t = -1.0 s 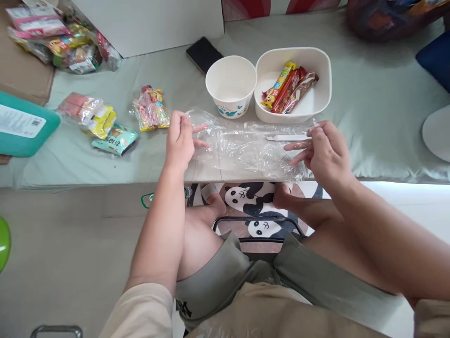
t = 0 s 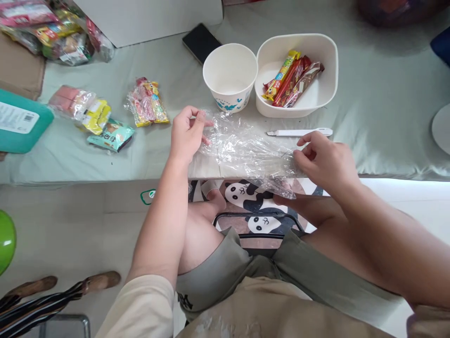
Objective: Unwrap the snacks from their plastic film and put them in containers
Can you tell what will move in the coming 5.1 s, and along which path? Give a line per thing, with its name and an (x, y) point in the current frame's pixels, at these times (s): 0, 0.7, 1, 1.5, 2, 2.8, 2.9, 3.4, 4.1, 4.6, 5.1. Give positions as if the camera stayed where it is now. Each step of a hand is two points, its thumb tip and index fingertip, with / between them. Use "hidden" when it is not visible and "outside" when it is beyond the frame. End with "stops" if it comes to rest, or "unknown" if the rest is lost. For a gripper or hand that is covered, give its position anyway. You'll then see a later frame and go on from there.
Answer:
clear plastic film: (250, 153) (253, 154) (257, 150) (263, 138) (264, 138) (263, 143) (262, 148) (256, 162) (261, 137) (264, 146) (262, 154)
left hand: (207, 103)/(203, 118) (230, 124)/(221, 113) (244, 125)/(238, 119) (208, 98)/(230, 116) (251, 137)/(255, 144) (249, 166)/(254, 149) (246, 163)/(249, 139) (238, 150)/(243, 130) (251, 138)/(244, 135) (240, 128)/(230, 133) (246, 154)/(243, 139)
right hand: (300, 154)/(299, 150) (293, 157)/(290, 149) (272, 155)/(271, 128) (269, 137)/(276, 102) (279, 138)/(304, 86) (288, 154)/(295, 110) (284, 159)/(296, 104) (267, 151)/(279, 106) (272, 144)/(269, 137) (290, 134)/(285, 134) (281, 146)/(277, 133)

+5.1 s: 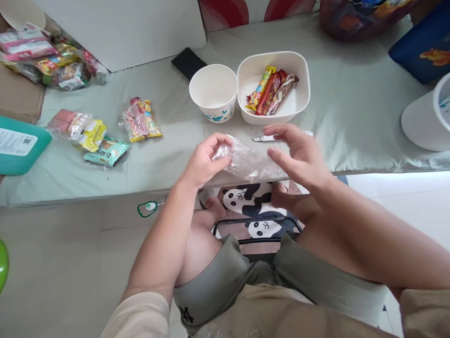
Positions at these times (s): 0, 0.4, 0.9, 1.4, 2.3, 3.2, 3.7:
clear plastic film: (247, 160) (243, 149) (246, 150) (232, 136) (239, 128) (239, 135) (233, 128)
left hand: (233, 161)/(230, 147) (222, 148)/(225, 139) (246, 158)/(242, 149) (235, 134)/(227, 130) (238, 128)/(231, 128) (236, 135)/(233, 134) (231, 131)/(229, 134)
right hand: (262, 151)/(259, 140) (257, 171)/(262, 176) (250, 157)/(257, 140) (236, 141)/(239, 139) (236, 132)/(244, 130) (243, 129)/(241, 126) (246, 128)/(243, 128)

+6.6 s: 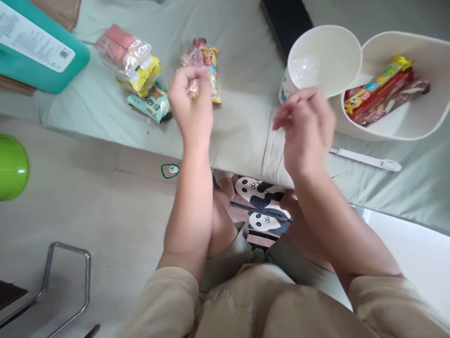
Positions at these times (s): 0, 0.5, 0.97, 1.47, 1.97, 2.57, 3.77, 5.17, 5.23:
clear plastic film: (199, 64) (202, 69) (260, 99) (273, 114) (275, 117) (268, 129) (265, 119) (284, 149) (285, 150)
bunch of yellow and red snack sticks: (203, 71) (206, 71) (262, 100) (273, 118) (275, 123) (270, 132) (267, 122) (291, 151) (292, 152)
white utility knife: (366, 160) (366, 160) (366, 160) (366, 160) (366, 160) (358, 155) (297, 190) (374, 170) (374, 170)
left hand: (225, 73)/(226, 95) (220, 94)/(217, 86) (258, 126)/(247, 123) (245, 82)/(267, 104) (276, 132)/(269, 120) (264, 140)/(266, 130) (268, 127)/(250, 92) (241, 134)/(236, 142) (237, 133)/(233, 140)
right hand: (313, 87)/(281, 109) (238, 132)/(240, 133) (261, 135)/(267, 115) (273, 147)/(290, 123) (270, 145)/(284, 135) (351, 165)/(349, 153) (284, 180)/(288, 191) (321, 172)/(312, 174) (328, 171)/(320, 172)

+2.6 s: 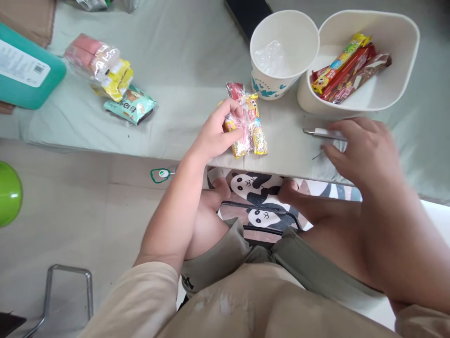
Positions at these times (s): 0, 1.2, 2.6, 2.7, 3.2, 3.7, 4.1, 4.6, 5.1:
clear plastic film: (243, 118) (237, 108) (261, 136) (263, 137) (263, 135) (277, 147) (275, 137) (271, 135) (263, 153)
bunch of yellow and red snack sticks: (245, 121) (238, 110) (269, 137) (269, 138) (265, 137) (284, 148) (277, 137) (269, 136) (266, 148)
white utility knife: (336, 135) (277, 173) (346, 143) stops
left hand: (241, 130)/(241, 120) (239, 114)/(217, 83) (219, 127)/(213, 135) (215, 126)/(210, 133) (240, 128)/(238, 114) (243, 134)/(238, 131) (233, 130)/(229, 133) (248, 134)/(250, 134) (249, 183)/(253, 182)
right hand: (329, 145)/(326, 133) (262, 165)/(269, 177) (298, 153)/(291, 157) (305, 152)/(298, 154) (299, 150)/(303, 128) (328, 135)/(315, 143) (327, 133)/(328, 140) (296, 147)/(289, 123) (286, 173)/(282, 177)

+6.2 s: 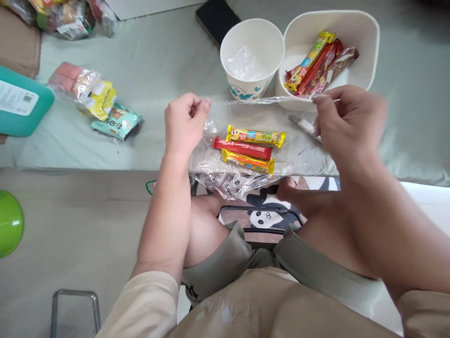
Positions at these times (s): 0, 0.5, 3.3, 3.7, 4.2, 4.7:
clear plastic film: (246, 148) (247, 147) (266, 149) (247, 144) (257, 148) (262, 144)
left hand: (211, 96)/(202, 115) (206, 112)/(196, 104) (225, 146)/(231, 125) (214, 133)/(221, 113) (239, 159)/(243, 145) (227, 152)/(237, 136)
right hand: (314, 99)/(308, 108) (278, 135)/(268, 124) unknown

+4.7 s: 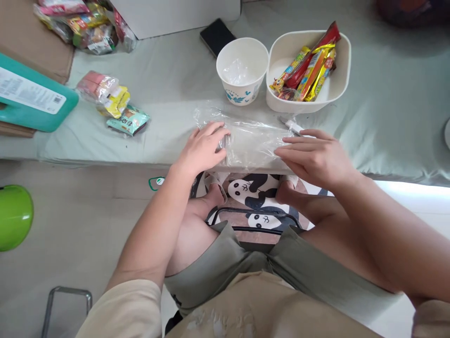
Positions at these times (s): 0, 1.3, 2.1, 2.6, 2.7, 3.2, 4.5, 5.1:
clear plastic film: (252, 141) (255, 137) (249, 141) (254, 135) (251, 131) (240, 120) (239, 146) (246, 145)
left hand: (221, 148)/(231, 134) (220, 159)/(226, 165) (209, 143)/(204, 146) (209, 153)/(205, 156) (204, 142)/(199, 141) (192, 116)/(177, 118) (194, 129)/(188, 141) (198, 127)/(189, 138)
right hand: (285, 155)/(273, 161) (311, 138)/(308, 139) (282, 161)/(286, 157) (320, 122)/(313, 123) (321, 122)/(304, 122) (293, 151)/(285, 138) (283, 163)/(293, 120) (285, 155)/(288, 133)

